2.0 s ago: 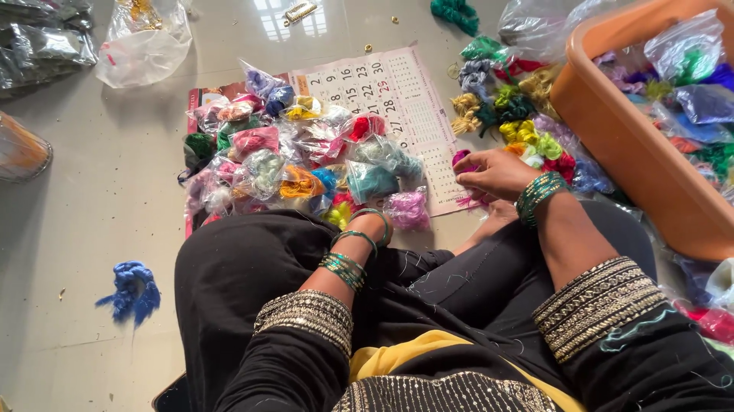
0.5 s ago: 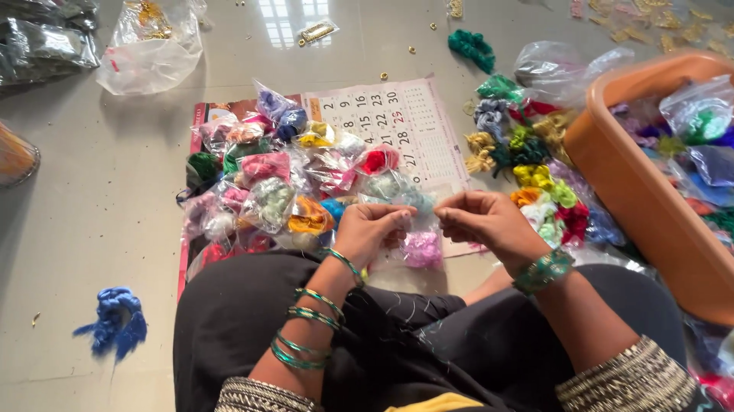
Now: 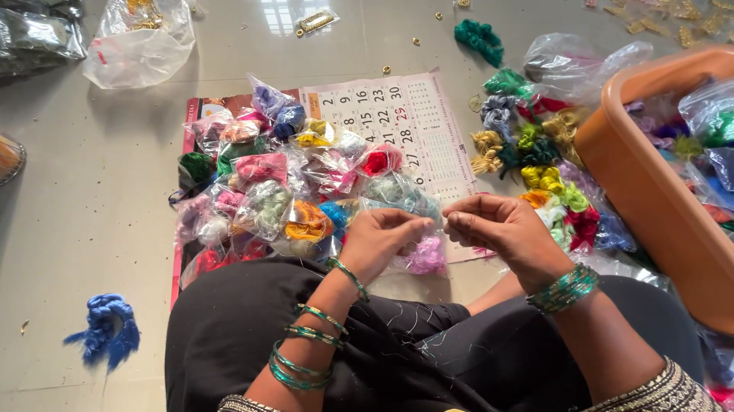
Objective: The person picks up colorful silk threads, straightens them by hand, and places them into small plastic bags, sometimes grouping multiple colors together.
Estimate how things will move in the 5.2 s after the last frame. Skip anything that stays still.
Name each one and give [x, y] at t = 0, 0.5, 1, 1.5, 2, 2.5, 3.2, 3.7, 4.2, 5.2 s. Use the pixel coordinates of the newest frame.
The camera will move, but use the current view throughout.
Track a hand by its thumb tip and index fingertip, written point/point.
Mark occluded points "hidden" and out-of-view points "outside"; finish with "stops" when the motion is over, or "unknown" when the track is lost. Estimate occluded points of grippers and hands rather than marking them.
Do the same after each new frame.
magenta silk thread skein: hidden [485, 206] [485, 206] [485, 206] [490, 228] [476, 218] [479, 225] [464, 193] [434, 210] [442, 210]
small clear plastic bag: [429, 227] [427, 233] [432, 212] [419, 225] [392, 213] [399, 215] [395, 221] [388, 232] [398, 245] [389, 257]
left hand: [423, 223]/[427, 228] [434, 239]/[420, 246] [436, 229]/[436, 217] [412, 222]/[416, 220] [387, 204]/[385, 207] [393, 206]/[394, 208] [378, 213]/[386, 216] [380, 204]/[397, 219] [406, 202]/[420, 198] [408, 226]/[389, 192]
right hand: [459, 217]/[446, 217] [445, 233]/[431, 218] [453, 213]/[449, 208] [436, 232]/[429, 228] [484, 231]/[495, 210] [488, 191]/[482, 187] [473, 211]/[474, 198] [482, 162]/[453, 168] [445, 177]/[423, 171] [442, 183]/[427, 173]

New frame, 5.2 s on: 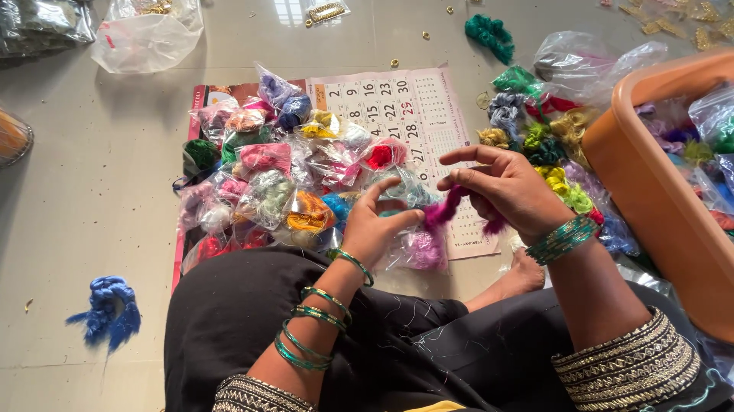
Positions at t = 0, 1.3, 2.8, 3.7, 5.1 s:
magenta silk thread skein: [454, 200] [474, 189] [409, 215] [445, 182] [460, 185]
small clear plastic bag: [398, 246] [412, 276] stops
left hand: [419, 216]/[401, 182] [416, 240]/[409, 199] [410, 212]/[411, 217] [384, 213]/[379, 221] [400, 212]/[386, 210]
right hand: [457, 172]/[442, 162] [479, 168]/[465, 155] [539, 155]/[539, 124] [508, 163]/[494, 179] [485, 153]/[471, 152]

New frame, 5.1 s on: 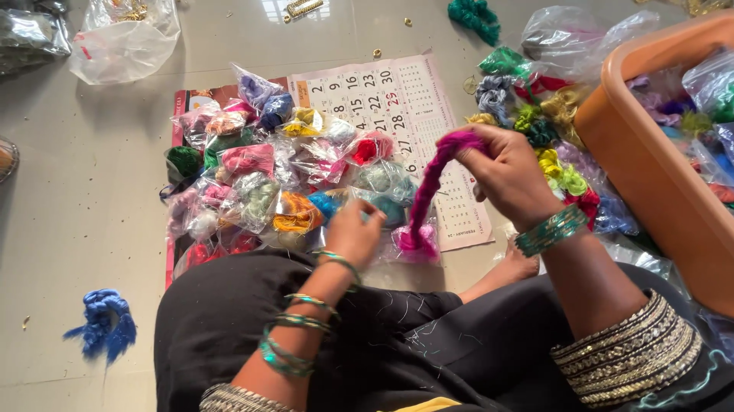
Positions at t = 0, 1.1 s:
small clear plastic bag: [399, 276] [419, 277]
left hand: [380, 211]/[367, 210] [398, 286]/[393, 281]

